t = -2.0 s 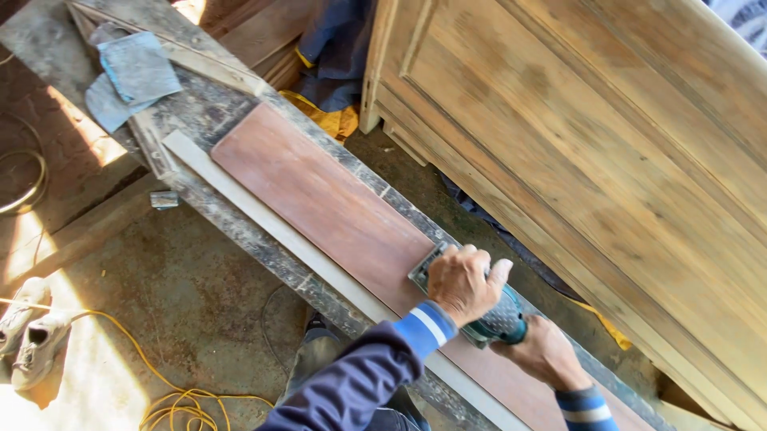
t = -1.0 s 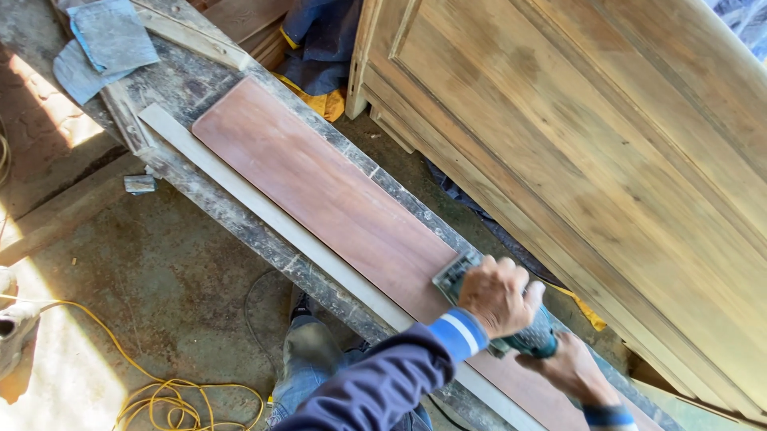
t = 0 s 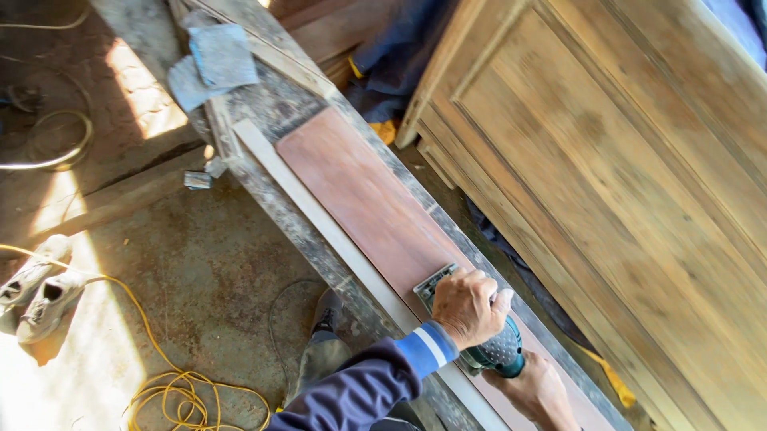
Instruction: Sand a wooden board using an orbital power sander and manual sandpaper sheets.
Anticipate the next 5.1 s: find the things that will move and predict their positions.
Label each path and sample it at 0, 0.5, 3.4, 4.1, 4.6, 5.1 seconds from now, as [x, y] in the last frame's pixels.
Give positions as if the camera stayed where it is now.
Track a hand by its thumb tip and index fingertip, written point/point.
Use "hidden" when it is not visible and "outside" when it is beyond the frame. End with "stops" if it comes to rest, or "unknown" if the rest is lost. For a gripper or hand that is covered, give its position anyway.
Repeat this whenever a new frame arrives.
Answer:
teal orbital power sander: [479, 329] [382, 229] [480, 369] [345, 205] [284, 125] [310, 155]
left hand: [508, 289]/[488, 295] [390, 171]/[382, 187] [514, 341]/[489, 339] [351, 149]/[342, 170] [286, 65]/[287, 89] [308, 96]/[305, 123]
right hand: [487, 377]/[505, 375] [392, 268]/[406, 262] [495, 423]/[506, 407] [353, 243]/[374, 244] [291, 159]/[314, 157] [317, 193]/[342, 193]

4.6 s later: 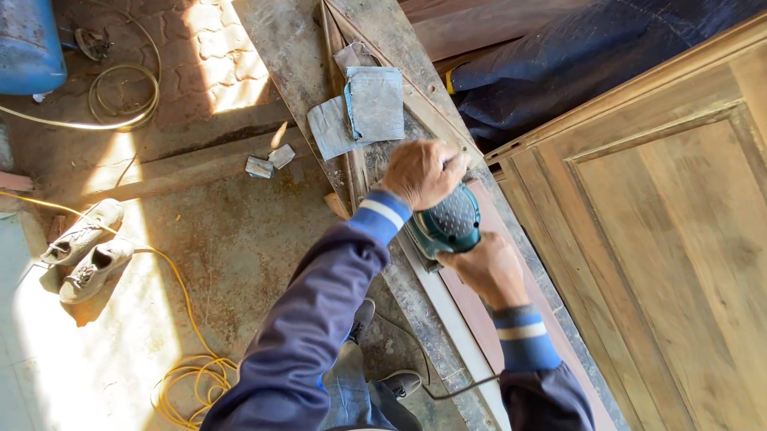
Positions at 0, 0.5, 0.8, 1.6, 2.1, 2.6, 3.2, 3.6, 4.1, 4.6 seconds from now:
teal orbital power sander: [440, 215] [465, 259] [506, 353] [479, 295] [452, 225] [490, 344] [440, 215] [490, 313] [577, 392] [525, 246]
left hand: [465, 155]/[450, 174] [486, 201]/[467, 222] [545, 313]/[520, 325] [515, 258]/[491, 273] [470, 175]/[448, 195] [538, 316]/[508, 325] [470, 161]/[444, 180] [526, 276]/[500, 291] [648, 387]/[616, 380] [571, 201]/[544, 210]
right hand: [441, 257]/[461, 254] [464, 303]/[484, 301] [511, 400]/[524, 396] [482, 342]/[499, 341] [452, 270]/[468, 265] [487, 400]/[502, 385] [437, 260]/[458, 262] [487, 362]/[505, 363] outside [529, 292]/[541, 283]

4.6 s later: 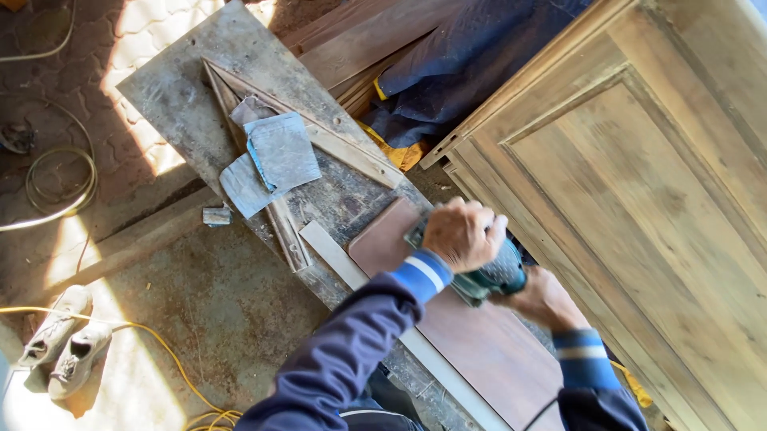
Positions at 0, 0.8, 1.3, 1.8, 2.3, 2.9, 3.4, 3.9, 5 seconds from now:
teal orbital power sander: [477, 260] [520, 290] [604, 399] [594, 389] [483, 280] [452, 261] [589, 409] outside [404, 251]
left hand: [502, 215]/[484, 225] [559, 248]/[536, 255] [666, 388]/[634, 385] [651, 382]/[622, 373] [514, 240]/[491, 246] [472, 216]/[455, 223] [644, 394]/[608, 390] outside [414, 202]/[402, 207]
right hand: [492, 301]/[504, 287] [533, 336]/[546, 330] outside outside [496, 322]/[509, 315] [462, 303]/[476, 290] outside outside [415, 289]/[444, 279]

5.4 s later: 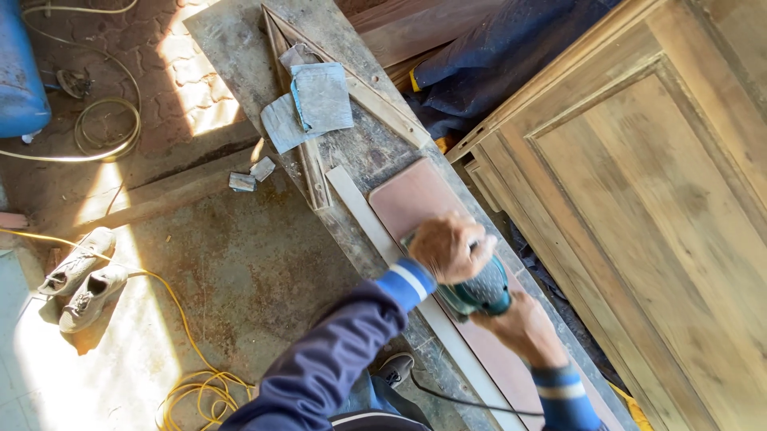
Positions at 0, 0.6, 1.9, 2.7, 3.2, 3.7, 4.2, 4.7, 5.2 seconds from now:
teal orbital power sander: [470, 279] [532, 383] [434, 261] [416, 232] [434, 259] [540, 389] [551, 411] [466, 305] [399, 205]
left hand: [489, 236]/[472, 247] [574, 370]/[553, 373] [448, 220]/[429, 237] [429, 184]/[420, 197] [447, 215]/[437, 223] [584, 377]/[560, 377] [600, 405]/[575, 401] [491, 269]/[476, 275] [411, 159]/[402, 170]
right hand: [479, 320]/[487, 308] outside/[544, 419] [441, 305]/[453, 295] [425, 273]/[438, 267] [441, 301]/[457, 297] outside/[552, 419] outside [472, 345]/[488, 341] [403, 244]/[426, 240]

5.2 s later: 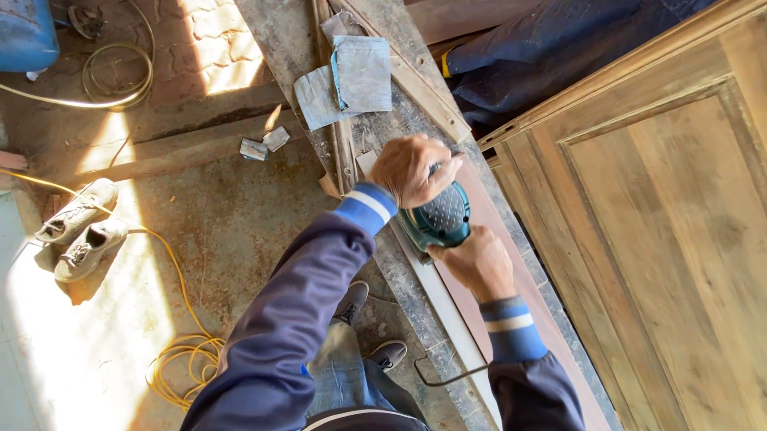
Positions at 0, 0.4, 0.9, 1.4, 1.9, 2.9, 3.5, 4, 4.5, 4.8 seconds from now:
teal orbital power sander: [434, 208] [445, 234] [506, 357] [495, 326] [431, 212] [562, 333] [505, 234] [474, 175] [558, 337] outside
left hand: [457, 164]/[443, 172] [467, 191]/[450, 201] [547, 336]/[520, 340] [528, 295]/[507, 303] [455, 165]/[440, 175] [615, 305]/[586, 307] [546, 182]/[523, 194] [505, 122]/[485, 132] [611, 311]/[583, 309] outside
right hand: [432, 248]/[454, 247] [446, 278]/[465, 273] [510, 405]/[519, 399] [498, 371]/[508, 364] [432, 254]/[450, 250] [557, 378]/[570, 373] [508, 278]/[518, 273] [472, 220]/[486, 218] [552, 377]/[567, 372] outside

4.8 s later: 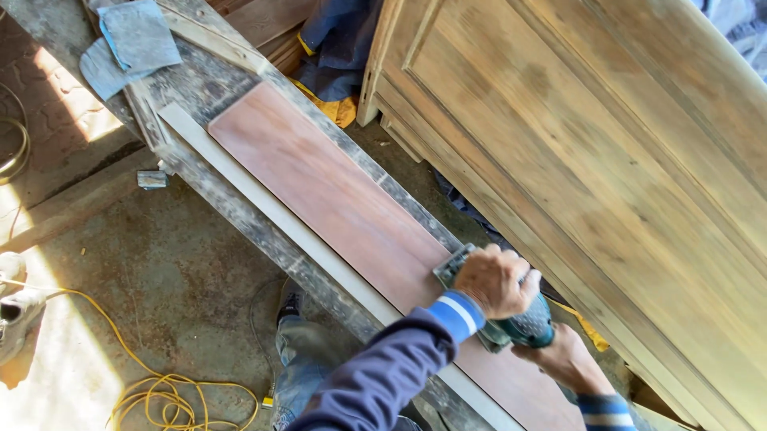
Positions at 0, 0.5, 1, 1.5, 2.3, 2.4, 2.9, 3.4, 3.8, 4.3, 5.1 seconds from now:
teal orbital power sander: [503, 305] [568, 382] [491, 295] [349, 173] [258, 110] [273, 119] [400, 246] [500, 364] [460, 330] [329, 216] [254, 151]
left hand: [536, 270]/[514, 277] [614, 370]/[592, 366] [514, 256]/[497, 262] [351, 116]/[347, 132] [246, 47]/[246, 67] [263, 57]/[261, 76] [407, 197]/[399, 209] [525, 342]/[510, 345] [480, 296]/[466, 301] [332, 166]/[329, 177] [241, 90]/[243, 113]
right hand: [517, 354]/[529, 351] [572, 417]/[581, 408] [507, 337]/[520, 329] [367, 212]/[386, 213] [276, 149]/[297, 149] [288, 158]/[309, 157] [416, 287]/[430, 282] [514, 409]/[519, 386] [475, 375]/[487, 365] [343, 256]/[362, 257] [267, 191]/[284, 184]

